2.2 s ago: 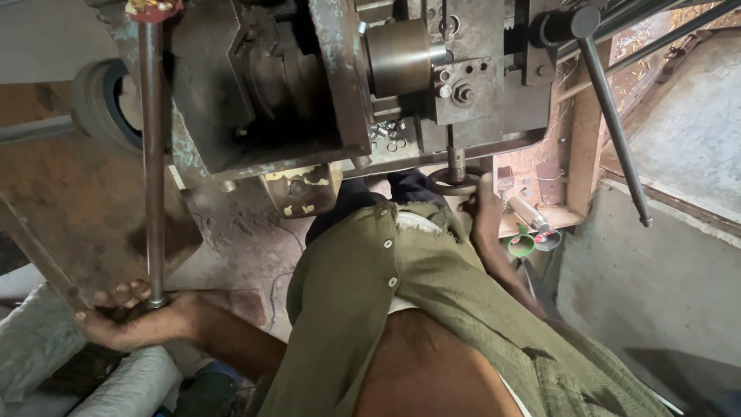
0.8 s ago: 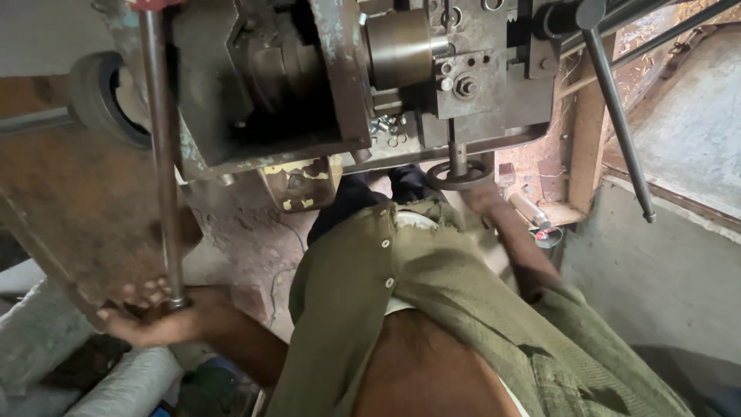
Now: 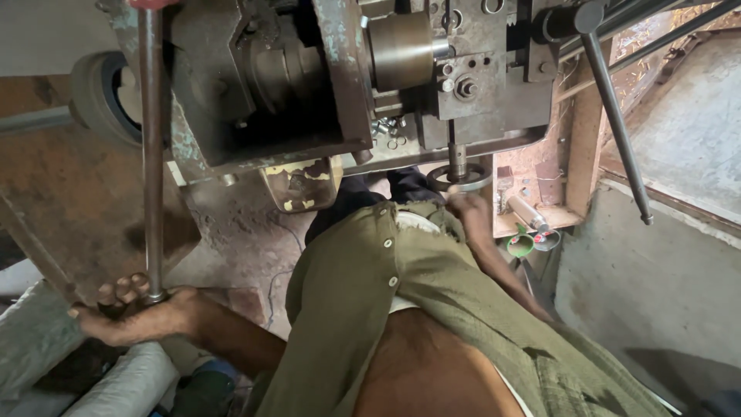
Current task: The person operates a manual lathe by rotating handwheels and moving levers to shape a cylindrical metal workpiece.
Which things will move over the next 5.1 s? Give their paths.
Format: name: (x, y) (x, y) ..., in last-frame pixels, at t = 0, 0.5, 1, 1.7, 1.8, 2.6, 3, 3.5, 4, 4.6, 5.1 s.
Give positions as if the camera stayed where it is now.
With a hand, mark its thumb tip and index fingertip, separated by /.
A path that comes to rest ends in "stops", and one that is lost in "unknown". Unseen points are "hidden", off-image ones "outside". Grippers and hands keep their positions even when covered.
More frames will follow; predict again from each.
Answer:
left hand: (78, 321)/(88, 295) (85, 322)/(81, 294) (106, 330)/(79, 297) (115, 321)/(101, 300) (90, 319)/(96, 294) (77, 319)/(89, 297) (80, 317)/(84, 297) (98, 325)/(80, 303) (106, 325)/(96, 300) (73, 321)/(90, 298) (75, 318)/(93, 296)
right hand: (455, 191)/(451, 194) (511, 169)/(481, 189) (428, 179)/(435, 186) (456, 183)/(453, 177) (441, 189)/(437, 182) (497, 172)/(470, 179) (509, 169)/(481, 194) (446, 182)/(446, 189) (447, 182)/(451, 175) (444, 184)/(444, 174) (504, 170)/(479, 180)

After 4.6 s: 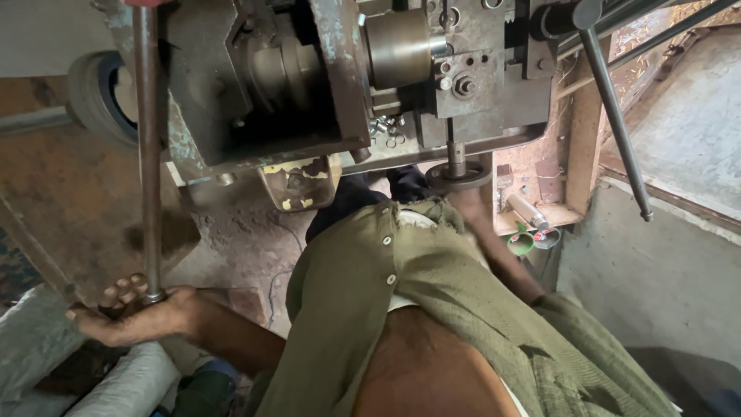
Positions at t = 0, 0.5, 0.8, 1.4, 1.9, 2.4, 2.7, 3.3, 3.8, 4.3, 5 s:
left hand: (76, 320)/(92, 297) (78, 317)/(96, 295) (79, 317)/(93, 294) (87, 321)/(91, 294) (96, 322)/(109, 294) (75, 318)/(94, 296) (76, 321)/(78, 296) (77, 320)/(98, 297) (78, 320)/(94, 299) (111, 322)/(93, 304) (73, 317)/(109, 301)
right hand: (446, 181)/(445, 171) (506, 167)/(481, 177) (508, 163)/(483, 189) (472, 180)/(465, 185) (453, 182)/(455, 181) (443, 189)/(444, 181) (491, 173)/(472, 192) (507, 168)/(479, 183) (472, 190)/(465, 192) (450, 182)/(447, 176) (481, 179)/(466, 194)

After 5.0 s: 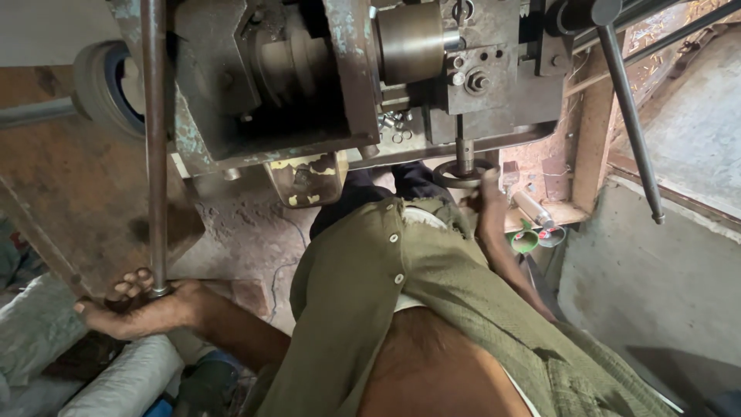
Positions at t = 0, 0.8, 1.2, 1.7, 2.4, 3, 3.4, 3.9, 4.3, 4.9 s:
left hand: (77, 312)/(113, 296) (81, 313)/(118, 298) (86, 311)/(105, 287) (77, 315)/(92, 292) (74, 312)/(107, 294) (79, 310)/(109, 296) (82, 311)/(108, 292) (109, 315)/(102, 293) (78, 318)/(91, 291) (77, 313)/(96, 297)
right hand: (487, 176)/(471, 191) (440, 178)/(443, 178) (465, 197)/(457, 197) (452, 190)/(448, 173) (507, 169)/(478, 170) (498, 172)/(477, 191) (477, 181)/(473, 188) (452, 182)/(444, 174) (452, 177)/(454, 169) (509, 165)/(484, 170)

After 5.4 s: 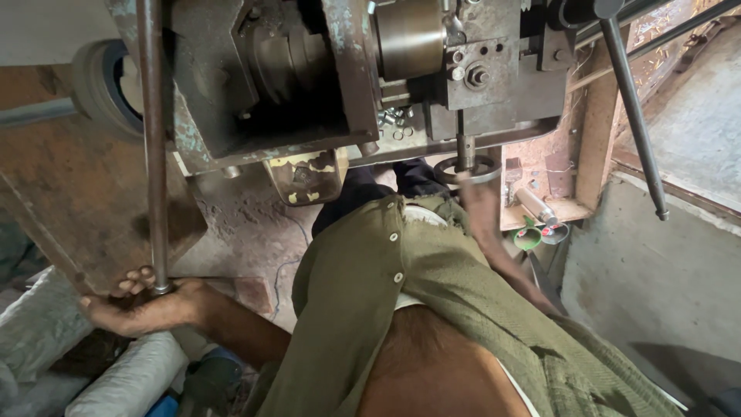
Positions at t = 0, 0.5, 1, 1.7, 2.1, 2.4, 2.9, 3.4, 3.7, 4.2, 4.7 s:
left hand: (80, 307)/(118, 296) (91, 310)/(108, 297) (86, 311)/(93, 291) (79, 308)/(108, 288) (83, 310)/(104, 290) (86, 304)/(112, 285) (134, 303)/(87, 301) (78, 312)/(105, 288) (76, 311)/(108, 291) (79, 311)/(113, 291) (82, 313)/(110, 289)
right hand: (468, 175)/(458, 191) (451, 197)/(448, 190) (454, 183)/(446, 177) (509, 159)/(481, 162) (515, 152)/(486, 171) (436, 174)/(445, 183) (444, 178)/(441, 173) (470, 185)/(462, 181) (446, 176)/(446, 177) (517, 157)/(485, 176) (492, 166)/(471, 186)

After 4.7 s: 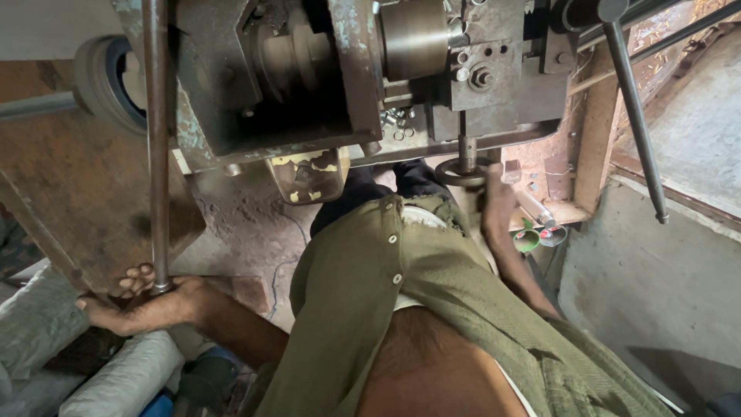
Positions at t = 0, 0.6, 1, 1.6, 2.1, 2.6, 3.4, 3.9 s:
left hand: (83, 311)/(111, 288) (104, 318)/(99, 286) (83, 308)/(102, 286) (79, 309)/(110, 290) (80, 307)/(113, 292) (80, 304)/(109, 286) (84, 308)/(95, 282) (82, 308)/(95, 281)
right hand: (493, 171)/(471, 191) (446, 188)/(444, 188) (447, 186)/(444, 172) (490, 173)/(470, 181) (516, 162)/(487, 184) (441, 179)/(444, 175) (443, 182)/(435, 178) (453, 188)/(453, 194)

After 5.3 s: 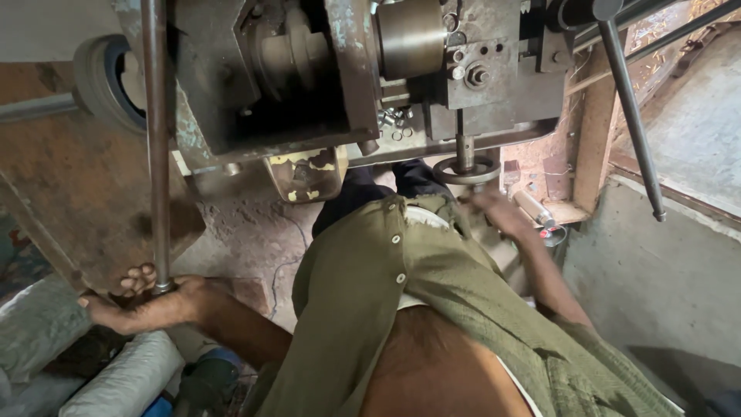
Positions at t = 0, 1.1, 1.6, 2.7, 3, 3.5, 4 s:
left hand: (160, 300)/(79, 304) (80, 306)/(105, 287) (82, 306)/(99, 282) (149, 297)/(96, 301) (75, 305)/(99, 283) (82, 308)/(99, 283) (81, 303)/(102, 282)
right hand: (468, 196)/(464, 200) (494, 170)/(473, 191) (517, 161)/(488, 183) (452, 176)/(449, 170) (462, 194)/(452, 187) (484, 171)/(468, 190) (521, 161)/(492, 188)

